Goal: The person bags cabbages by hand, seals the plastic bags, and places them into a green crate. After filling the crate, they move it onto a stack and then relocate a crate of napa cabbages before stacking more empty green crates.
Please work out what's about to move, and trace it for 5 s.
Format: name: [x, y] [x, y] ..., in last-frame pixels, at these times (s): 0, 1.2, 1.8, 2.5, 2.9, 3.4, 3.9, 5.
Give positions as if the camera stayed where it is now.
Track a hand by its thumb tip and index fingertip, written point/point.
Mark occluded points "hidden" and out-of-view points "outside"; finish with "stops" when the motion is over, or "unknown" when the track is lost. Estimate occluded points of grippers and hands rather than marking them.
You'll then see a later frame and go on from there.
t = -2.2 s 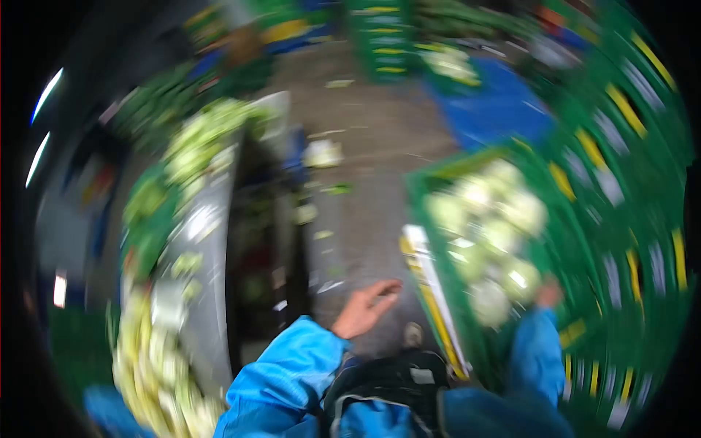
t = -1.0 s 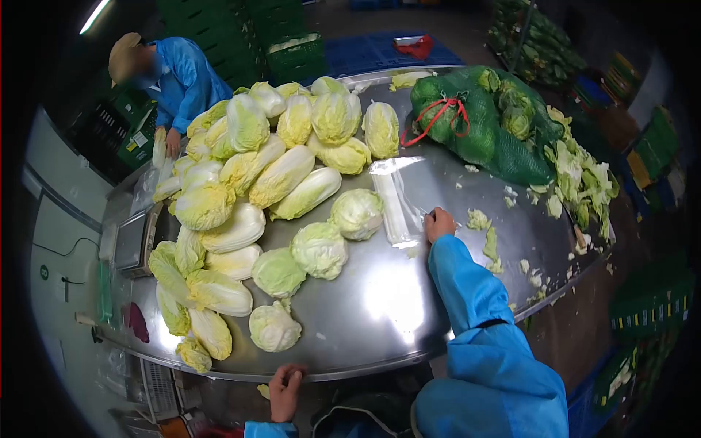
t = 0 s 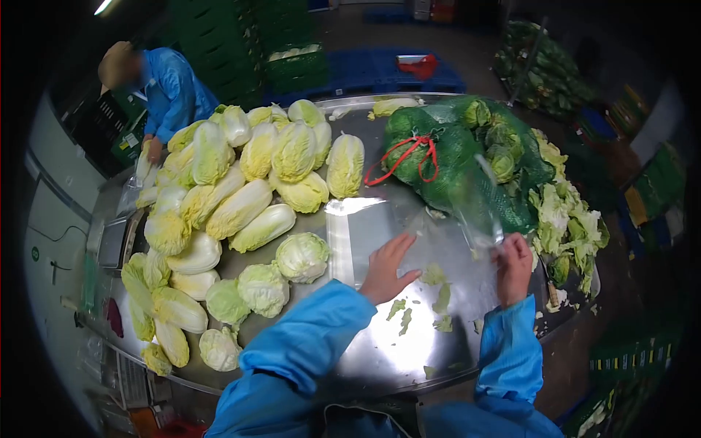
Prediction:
round pale green cabbage: [220, 348] [220, 348] [220, 348] [223, 356] [207, 363] [138, 392] [221, 387] [318, 407]
clear plastic bag: [480, 208] [247, 382] [231, 377] [227, 369] [200, 373] [115, 398] [201, 403] [319, 435]
left hand: [417, 275]/[414, 238] [236, 376]/[235, 368] [195, 371]/[194, 366] [198, 347]/[202, 348] [170, 344]/[175, 348] [85, 363]/[93, 353] [177, 344]/[172, 339] [301, 436]/[299, 436]
right hand: [504, 240]/[501, 246] [230, 362]/[235, 361] [217, 349]/[218, 349] [224, 335]/[226, 337] [223, 345]/[226, 342] [142, 419]/[135, 417] outside outside

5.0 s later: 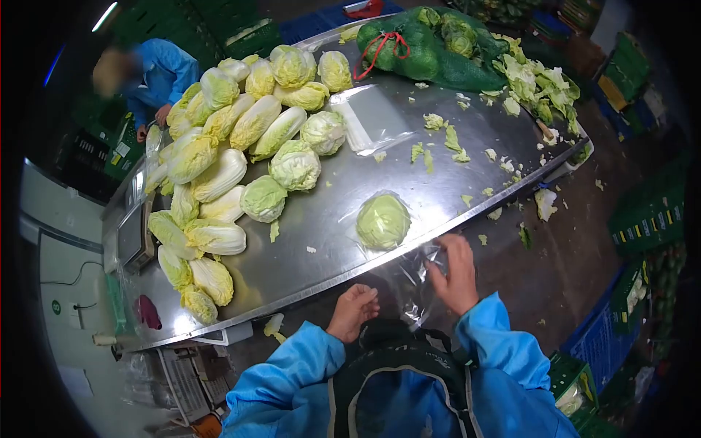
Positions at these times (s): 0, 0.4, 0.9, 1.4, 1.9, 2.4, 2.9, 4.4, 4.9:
round pale green cabbage: [383, 221] [383, 221] [383, 221] [383, 221] [377, 224] [370, 211] [378, 170] [371, 232] [371, 232]
clear plastic bag: [394, 250] [391, 251] [391, 251] [394, 260] [386, 251] [372, 217] [369, 185] [360, 281] [362, 273]
thin white peel-off strip: hidden hidden hidden hidden hidden hidden hidden [371, 334] [390, 333]
left hand: [375, 288]/[372, 293] [387, 280]/[387, 288] [394, 301]/[395, 299] [360, 299]/[362, 298] [359, 300]/[362, 302] [329, 213]/[329, 223] [315, 183]/[317, 195] [324, 321]/[327, 327] [323, 320]/[329, 328]
right hand: [435, 265]/[440, 242] [426, 291]/[434, 257] [414, 292]/[430, 265] [443, 271]/[455, 250] [442, 267]/[449, 259] [449, 222]/[457, 230] [446, 208]/[450, 214] [355, 359]/[362, 354] [358, 377]/[363, 375]

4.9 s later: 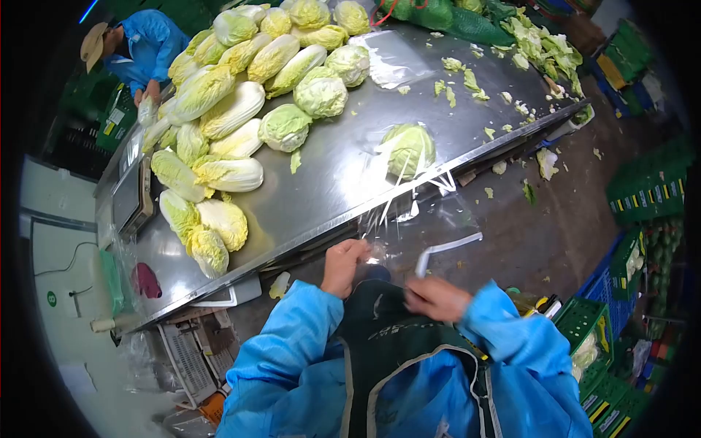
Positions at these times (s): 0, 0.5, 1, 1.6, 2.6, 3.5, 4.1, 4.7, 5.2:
round pale green cabbage: [407, 150] [407, 150] [407, 150] [407, 150] [407, 151] [401, 150] [609, 312] [547, 413] [545, 406]
clear plastic bag: [407, 184] [417, 184] [414, 181] [414, 180] [391, 137] [402, 149] [604, 304] [544, 411] [543, 404]
thin white peel-off strip: [444, 246] [460, 186] hidden hidden hidden hidden hidden hidden hidden
left hand: [365, 241]/[371, 252] [357, 220]/[354, 197] [363, 212]/[363, 208] [362, 214]/[362, 211] [359, 124]/[348, 110] [388, 122]/[399, 127] [630, 267]/[621, 280] [564, 401]/[555, 403] [555, 400]/[558, 390]
right hand: [411, 304]/[415, 301] [473, 190]/[466, 198] [458, 183]/[458, 192] [478, 195]/[480, 189] [437, 145]/[432, 165] [422, 129]/[420, 124] [611, 327]/[603, 299] [546, 423]/[540, 418] [543, 416]/[529, 415]

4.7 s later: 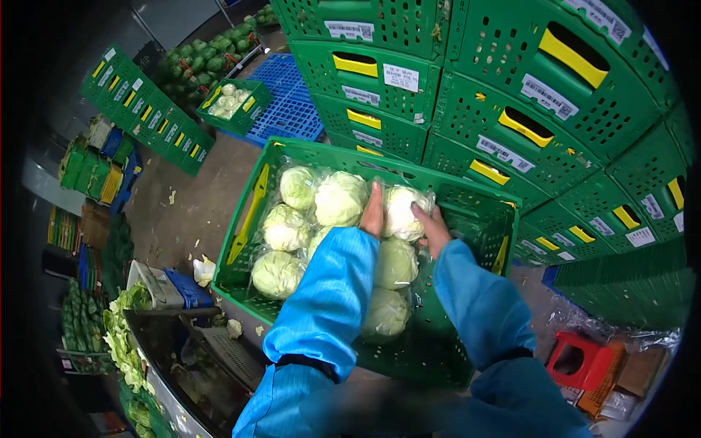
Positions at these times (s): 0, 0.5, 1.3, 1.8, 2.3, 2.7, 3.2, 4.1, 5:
left hand: [373, 184]/[388, 183] [372, 237]/[360, 224] outside outside outside outside outside outside outside
right hand: [420, 202]/[421, 202] [414, 206]/[428, 209] [182, 389]/[184, 387] outside outside outside outside outside outside

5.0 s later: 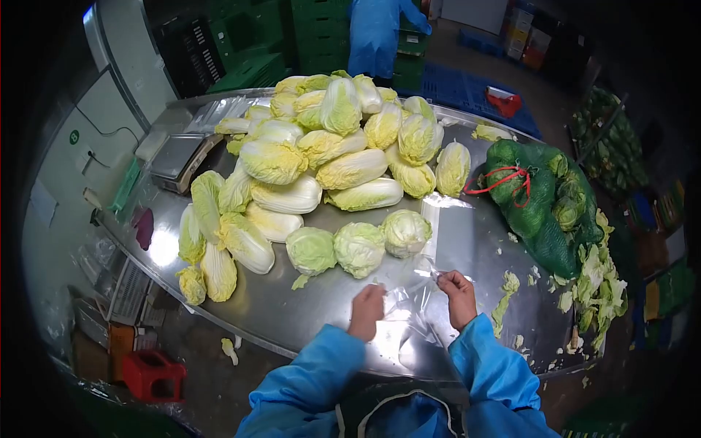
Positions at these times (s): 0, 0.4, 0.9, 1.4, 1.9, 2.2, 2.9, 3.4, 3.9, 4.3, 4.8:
round pale green cabbage: [359, 249] [359, 249] [356, 273] [367, 297] [369, 310] [380, 281] [427, 304] [430, 320] [422, 331] [418, 318] [418, 318]
clear plastic bag: [414, 307] [372, 295] [355, 289] [364, 311] [359, 323] [371, 307] [445, 324] [494, 334] [437, 365] [414, 372] [415, 357]
left hand: [382, 290]/[384, 293] [335, 269]/[337, 270] [330, 273]/[331, 271] [336, 272]/[339, 273] [340, 283]/[344, 285] [345, 236]/[349, 238] [428, 270]/[416, 269] [487, 265]/[474, 265] [421, 339]/[430, 325] [382, 384]/[390, 391] [387, 396]/[387, 399]
right hand: [440, 280]/[439, 283] [394, 254]/[389, 254] [382, 247]/[384, 248] [401, 276]/[396, 281] [404, 288]/[404, 291] [444, 265]/[442, 260] [494, 325]/[497, 322] [529, 371]/[547, 367] [425, 406]/[432, 404] [383, 427]/[385, 419] [423, 356]/[434, 352]

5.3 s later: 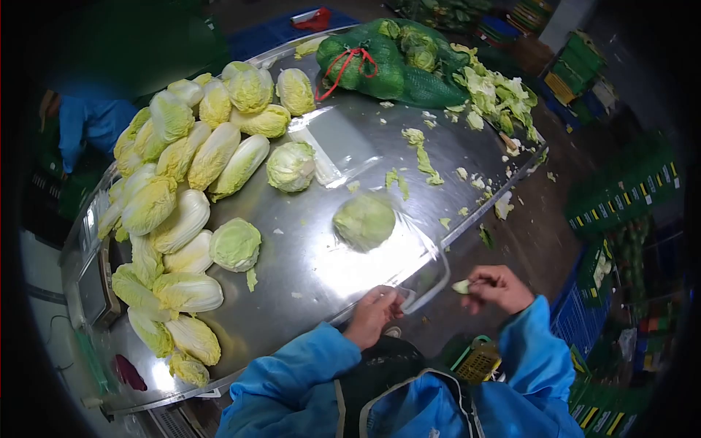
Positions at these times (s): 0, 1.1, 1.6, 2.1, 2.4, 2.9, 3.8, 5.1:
round pale green cabbage: [364, 220] [364, 220] [352, 202] [360, 257] [365, 268] stops
clear plastic bag: [386, 246] [385, 240] [370, 198] [385, 298] [387, 302] [378, 305] [376, 303] [368, 295]
left hand: [392, 292]/[396, 292] [359, 285]/[366, 285] [327, 225]/[334, 227] [356, 352]/[358, 354] [357, 353]/[360, 353] [353, 353]/[356, 352] [339, 354]/[343, 354] [328, 325]/[331, 320]
right hand: [471, 290]/[467, 287] [444, 198]/[448, 196] [447, 167]/[449, 168] [450, 309]/[451, 311] [458, 321]/[461, 317] [367, 372]/[362, 369] [438, 283]/[436, 289] [418, 314]/[404, 310]

